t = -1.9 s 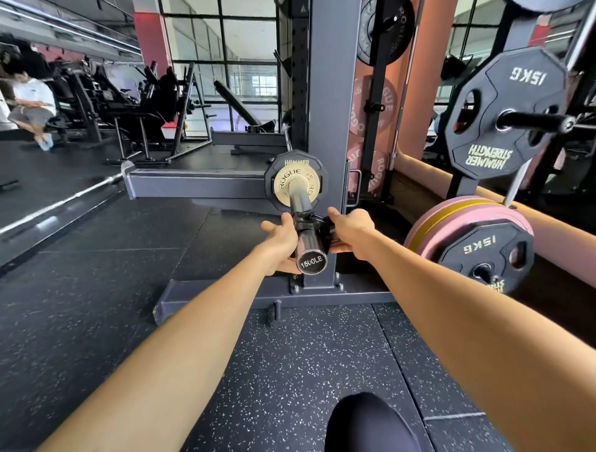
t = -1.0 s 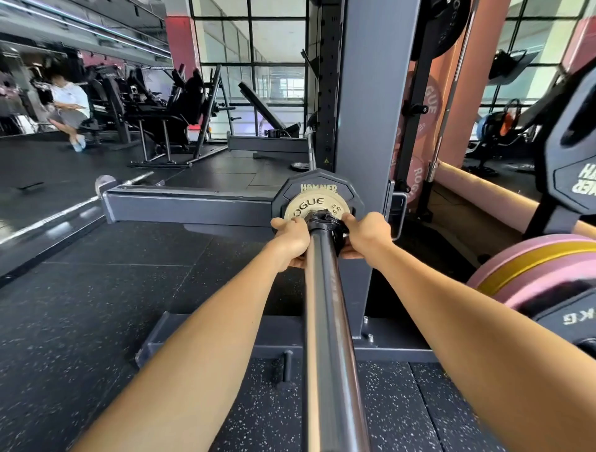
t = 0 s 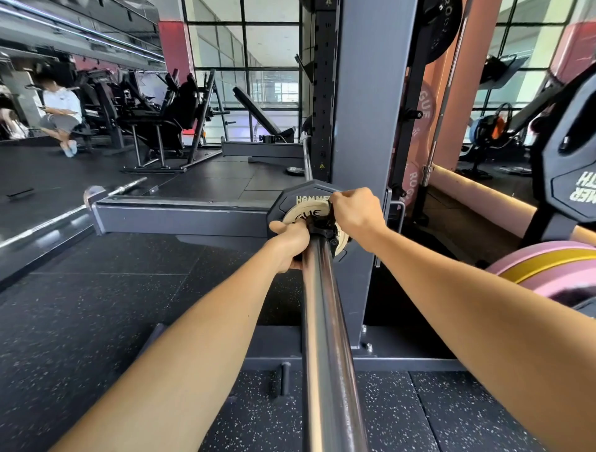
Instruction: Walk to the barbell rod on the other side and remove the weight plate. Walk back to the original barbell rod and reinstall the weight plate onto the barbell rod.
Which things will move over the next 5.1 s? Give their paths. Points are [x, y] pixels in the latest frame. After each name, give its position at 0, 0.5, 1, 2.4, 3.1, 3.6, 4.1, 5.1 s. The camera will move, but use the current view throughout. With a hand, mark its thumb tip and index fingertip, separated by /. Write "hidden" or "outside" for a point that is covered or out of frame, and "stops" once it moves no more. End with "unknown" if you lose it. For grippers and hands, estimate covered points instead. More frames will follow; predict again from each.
left hand: [298, 222]/[296, 231] [307, 221]/[312, 234] [312, 209]/[302, 231] [313, 193]/[310, 207] unknown
right hand: [338, 197]/[338, 214] [314, 199]/[315, 219] [339, 220]/[338, 242] [354, 196]/[352, 205] unknown

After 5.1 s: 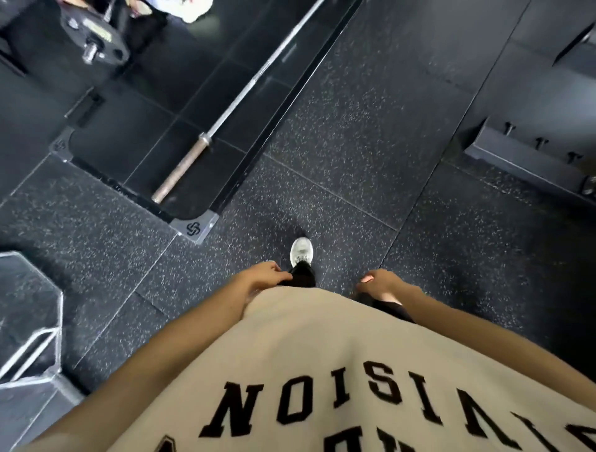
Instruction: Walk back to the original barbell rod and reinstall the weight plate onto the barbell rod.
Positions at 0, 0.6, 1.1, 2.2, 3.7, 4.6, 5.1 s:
left hand: [293, 277]/[283, 279] [349, 92]/[336, 99] outside outside outside outside outside
right hand: [355, 286]/[360, 285] [394, 108]/[398, 116] [464, 5]/[464, 18] outside outside outside outside

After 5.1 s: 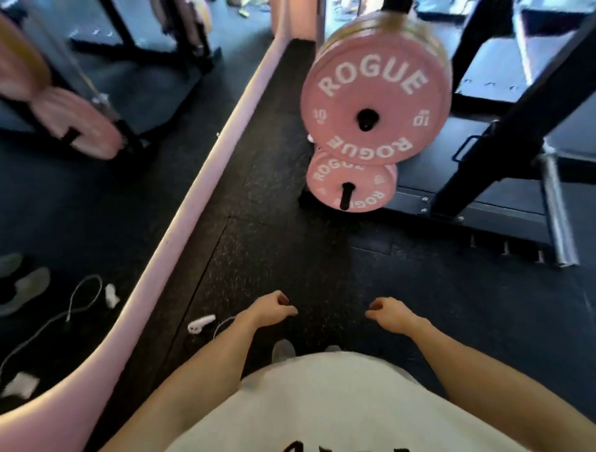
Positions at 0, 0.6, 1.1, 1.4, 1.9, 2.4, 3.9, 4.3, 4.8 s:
left hand: [296, 308]/[287, 300] [337, 148]/[327, 140] outside outside outside outside outside outside outside
right hand: [365, 311]/[370, 306] [392, 162]/[399, 159] outside outside outside outside outside outside outside

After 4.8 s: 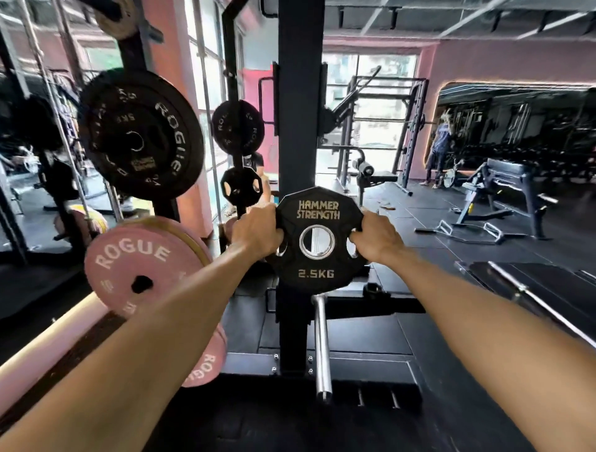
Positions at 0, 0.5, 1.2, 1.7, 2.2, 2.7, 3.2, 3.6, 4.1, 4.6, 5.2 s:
black 2.5 kg Hammer Strength plate: [317, 240] [333, 353] [319, 397] [325, 393] [323, 359] [321, 320] [321, 305] stops
left hand: [273, 240]/[273, 219] [299, 346]/[298, 334] [292, 392]/[290, 382] [297, 390]/[296, 381] [301, 356]/[297, 350] [304, 318]/[298, 313] [303, 303]/[299, 296] [302, 296]/[299, 289] [307, 310]/[299, 297] [312, 309]/[305, 295] [303, 233]/[292, 224]
right hand: [356, 239]/[358, 235] [365, 345]/[366, 345] [346, 392]/[348, 390] [351, 391]/[351, 383] [344, 355]/[348, 352] [339, 319]/[342, 317] [336, 305]/[340, 303] [336, 299]/[339, 299] [332, 309]/[339, 294] [332, 311]/[340, 300] [329, 233]/[337, 221]

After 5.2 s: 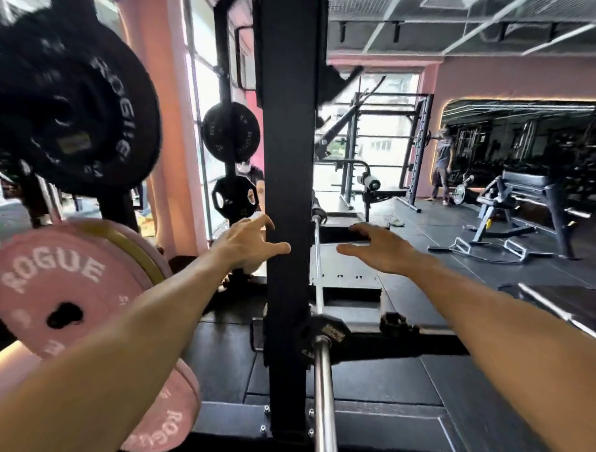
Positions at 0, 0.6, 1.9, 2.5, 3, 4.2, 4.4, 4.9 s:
left hand: [292, 236]/[276, 223] outside outside outside outside outside outside outside
right hand: [334, 237]/[346, 219] outside outside outside outside outside outside outside

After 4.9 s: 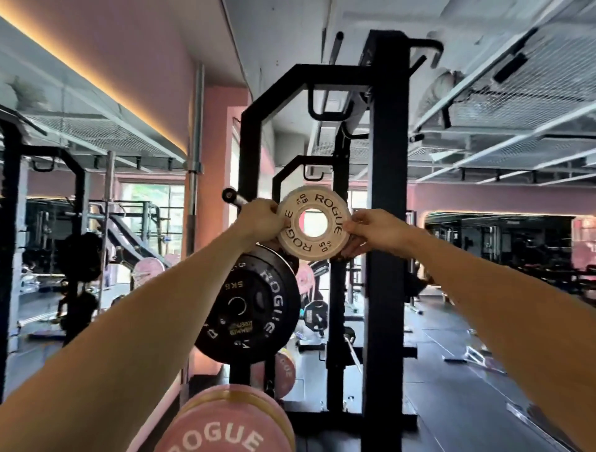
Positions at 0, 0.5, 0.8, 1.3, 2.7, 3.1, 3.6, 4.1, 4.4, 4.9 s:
small cream 0.5 kg Rogue plate: [313, 223] [452, 236] [512, 247] [558, 305] outside outside outside outside outside outside
left hand: [287, 221]/[285, 219] [426, 235]/[425, 233] [482, 245]/[476, 244] [520, 304]/[514, 298] outside outside outside outside outside outside
right hand: [343, 224]/[341, 231] [484, 238]/[477, 246] [536, 244]/[524, 254] [579, 302]/[568, 304] outside outside outside outside outside outside

